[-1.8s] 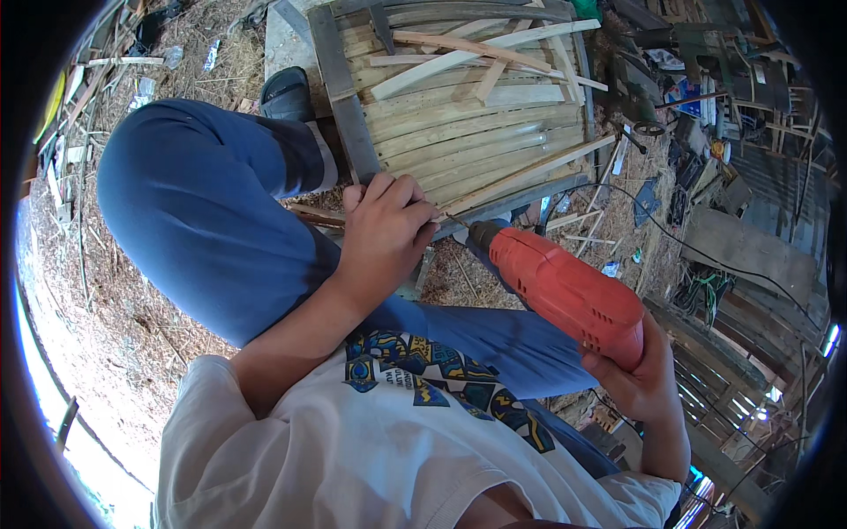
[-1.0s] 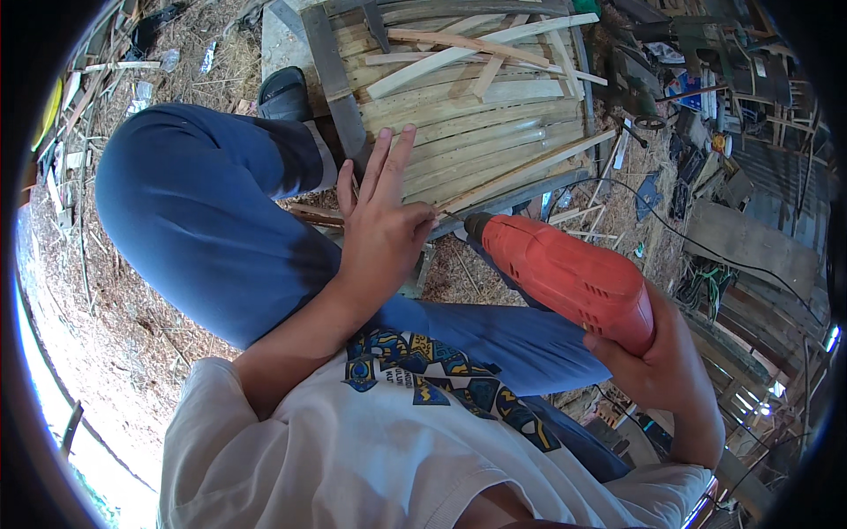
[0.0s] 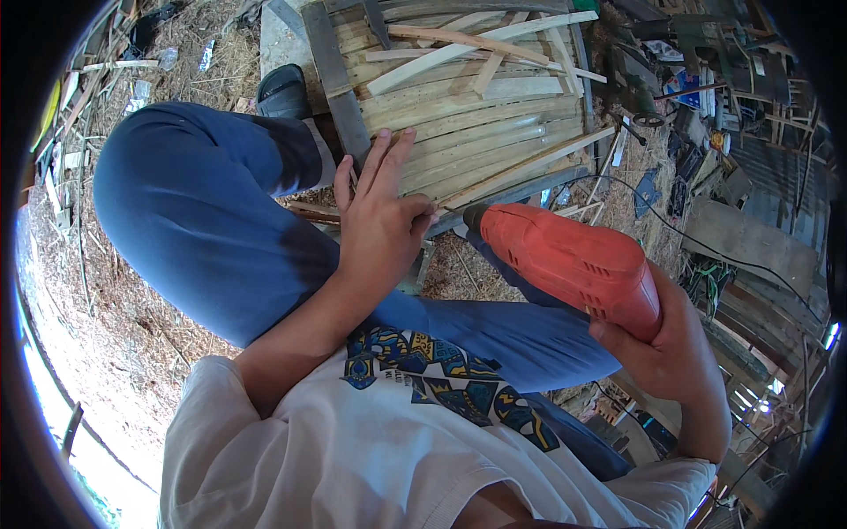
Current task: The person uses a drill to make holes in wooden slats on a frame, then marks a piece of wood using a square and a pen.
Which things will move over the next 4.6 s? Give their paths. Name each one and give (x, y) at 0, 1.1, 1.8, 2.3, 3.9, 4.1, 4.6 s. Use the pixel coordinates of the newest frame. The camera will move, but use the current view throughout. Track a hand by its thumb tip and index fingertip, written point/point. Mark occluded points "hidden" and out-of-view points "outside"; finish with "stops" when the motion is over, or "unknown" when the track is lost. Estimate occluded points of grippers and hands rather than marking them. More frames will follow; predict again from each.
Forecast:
red corded electric drill: (572, 262) (572, 253) (568, 265) (566, 270) (563, 279) stops
right hand: (591, 331)/(597, 261) (606, 314)/(598, 242) (596, 341)/(595, 246) (598, 340)/(590, 252) (601, 344)/(584, 258) stops

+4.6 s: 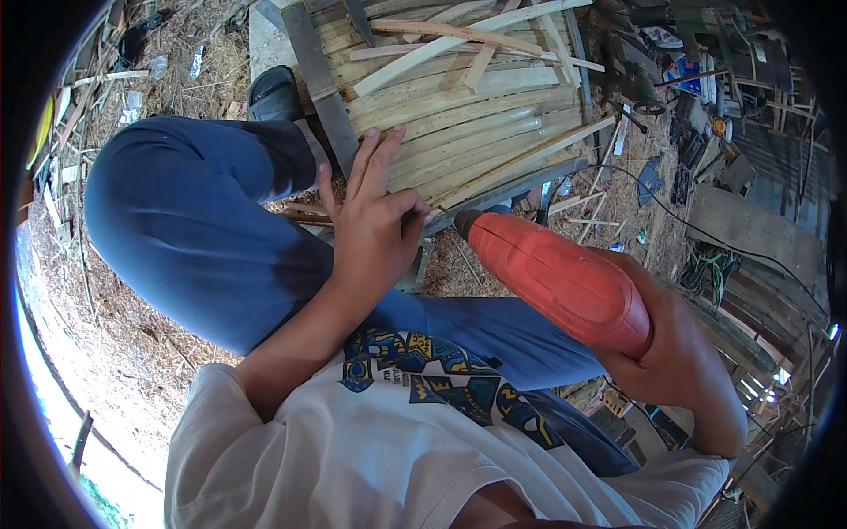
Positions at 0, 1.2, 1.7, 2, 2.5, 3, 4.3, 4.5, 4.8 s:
red corded electric drill: (561, 280) (558, 281) (557, 283) (555, 284) (606, 267) (605, 282) (577, 276) (575, 279) (572, 283)
right hand: (596, 347)/(584, 259) (597, 347)/(579, 260) (593, 346)/(580, 256) (591, 347)/(579, 256) (625, 350)/(634, 272) (616, 343)/(624, 284) (588, 345)/(600, 270) (584, 350)/(604, 274) (584, 356)/(603, 276)

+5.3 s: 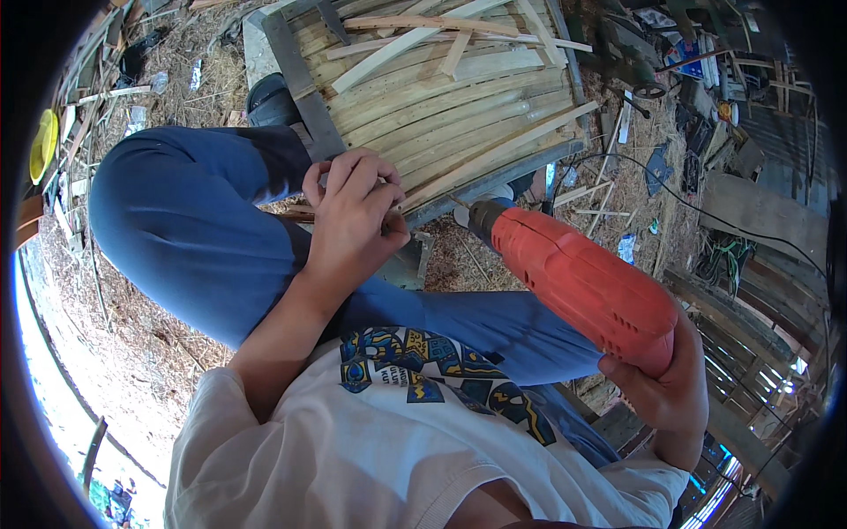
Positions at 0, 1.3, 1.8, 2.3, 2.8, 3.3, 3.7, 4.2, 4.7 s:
red corded electric drill: (582, 280) (623, 283) (563, 289) (550, 280) (544, 280) (541, 280) (542, 280) (545, 274) (535, 277)
thin pale wooden slat: (496, 153) (499, 158) (503, 166) (503, 169) stops
left hand: (389, 223)/(393, 205) (400, 199)/(402, 187) (397, 213)/(400, 204) (397, 217)/(396, 209) (399, 216)/(404, 207) (398, 216)/(399, 210) (397, 217)/(399, 210) (399, 225)/(399, 213) (398, 225)/(402, 213)
right hand: (593, 367)/(615, 282) (622, 364)/(648, 300) (573, 368)/(593, 289) (563, 360)/(582, 279) (560, 363)/(578, 281) (554, 359)/(575, 283) (560, 358)/(576, 275) (561, 350)/(577, 274) (558, 358)/(573, 265)

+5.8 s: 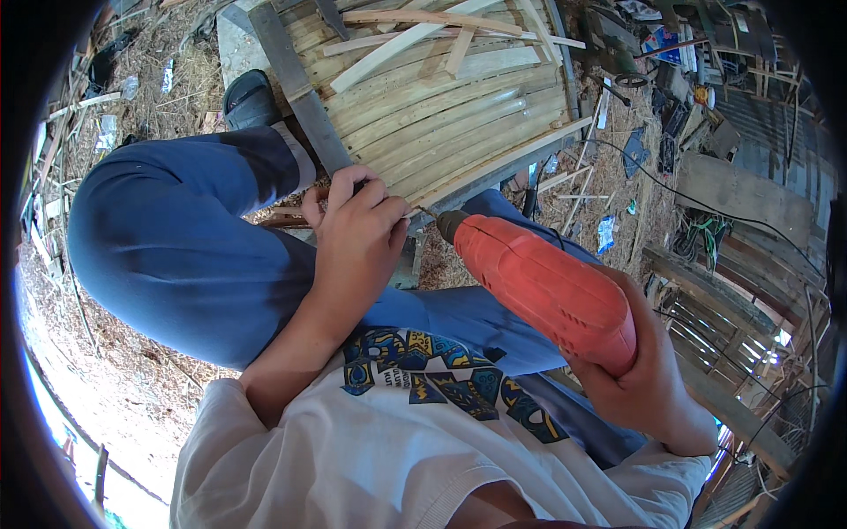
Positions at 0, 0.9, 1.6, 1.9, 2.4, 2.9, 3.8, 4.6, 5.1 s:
red corded electric drill: (545, 284) (557, 276) (721, 248) (700, 247) (622, 216) (597, 188) (597, 207) (606, 204) (606, 204)
thin pale wooden slat: (499, 164) (503, 159) (533, 136) stops
white extension cord socket: hidden hidden hidden (534, 107) (534, 107) (534, 107) (534, 107) (543, 132) (551, 139)
left hand: (397, 225)/(400, 215) (396, 221)/(400, 213) (478, 195)/(482, 181) (552, 181)/(558, 173) (560, 159)/(568, 152) (555, 161)/(564, 157) (549, 125)/(539, 124) (538, 129)/(527, 120) (563, 142)/(559, 128)
right hand: (569, 349)/(576, 275) (581, 341)/(586, 262) (704, 263)/(699, 252) (676, 241)/(669, 232) (589, 213)/(585, 205) (564, 189)/(559, 180) (555, 195)/(566, 202) (534, 135)/(546, 128) (583, 165)/(598, 153)

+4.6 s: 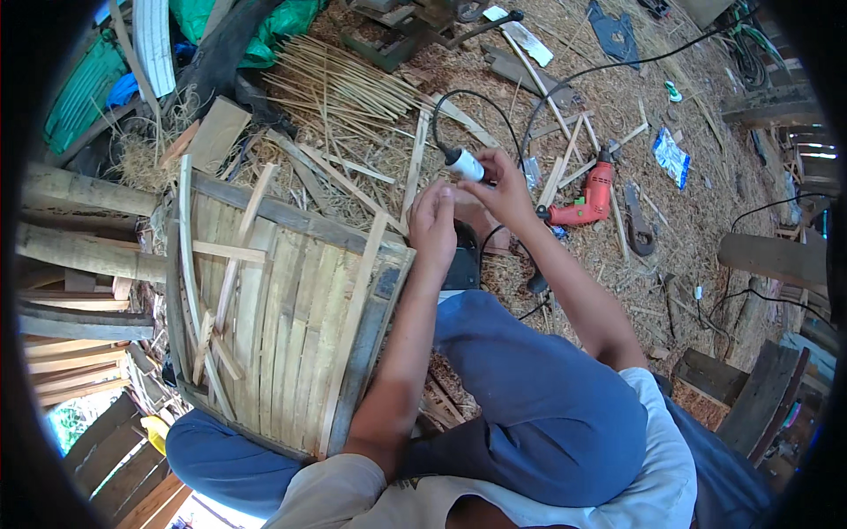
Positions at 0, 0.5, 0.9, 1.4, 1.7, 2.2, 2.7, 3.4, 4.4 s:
red corded electric drill: (597, 192) (597, 192) (597, 192) (597, 192) (597, 192) (597, 192) (594, 193) (620, 196) (820, 344)
white extension cord socket: (467, 165) (465, 182) (488, 208) (509, 189) (519, 182) (456, 180) (386, 157) stops
left hand: (442, 189)/(436, 179) (467, 185)/(457, 164) (495, 218)/(490, 187) (524, 205)/(508, 175) (533, 202)/(516, 173) (479, 190)/(459, 173) (489, 193)/(461, 154) (516, 243)/(506, 237) (584, 257)/(582, 249)
right hand: (459, 184)/(466, 158) (520, 181)/(517, 148) (513, 206)/(506, 185) (540, 185)/(537, 175) (548, 171)/(548, 162) (625, 138)/(622, 136) (580, 210)/(585, 213) (613, 206)/(609, 207) (781, 322)/(781, 308)

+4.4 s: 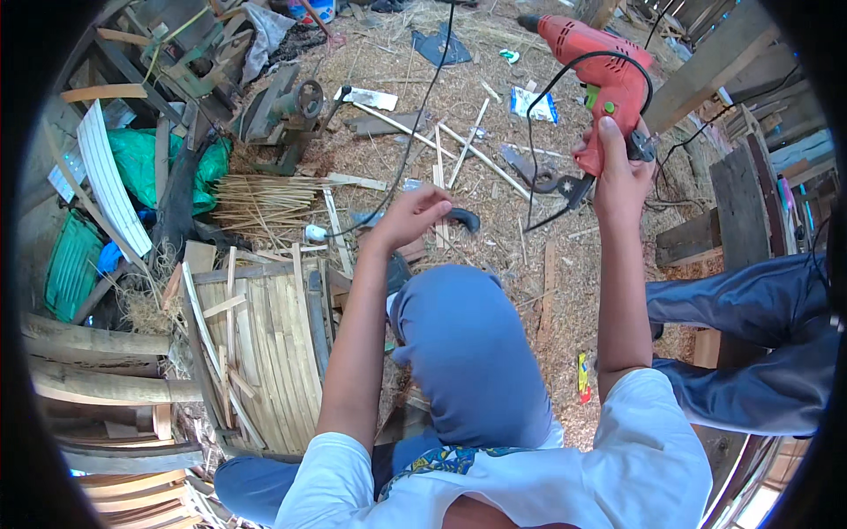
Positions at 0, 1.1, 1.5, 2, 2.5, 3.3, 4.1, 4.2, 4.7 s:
red corded electric drill: (609, 77) hidden hidden hidden outside outside outside stops
left hand: (450, 211)/(451, 208) (86, 391)/(97, 376) unknown

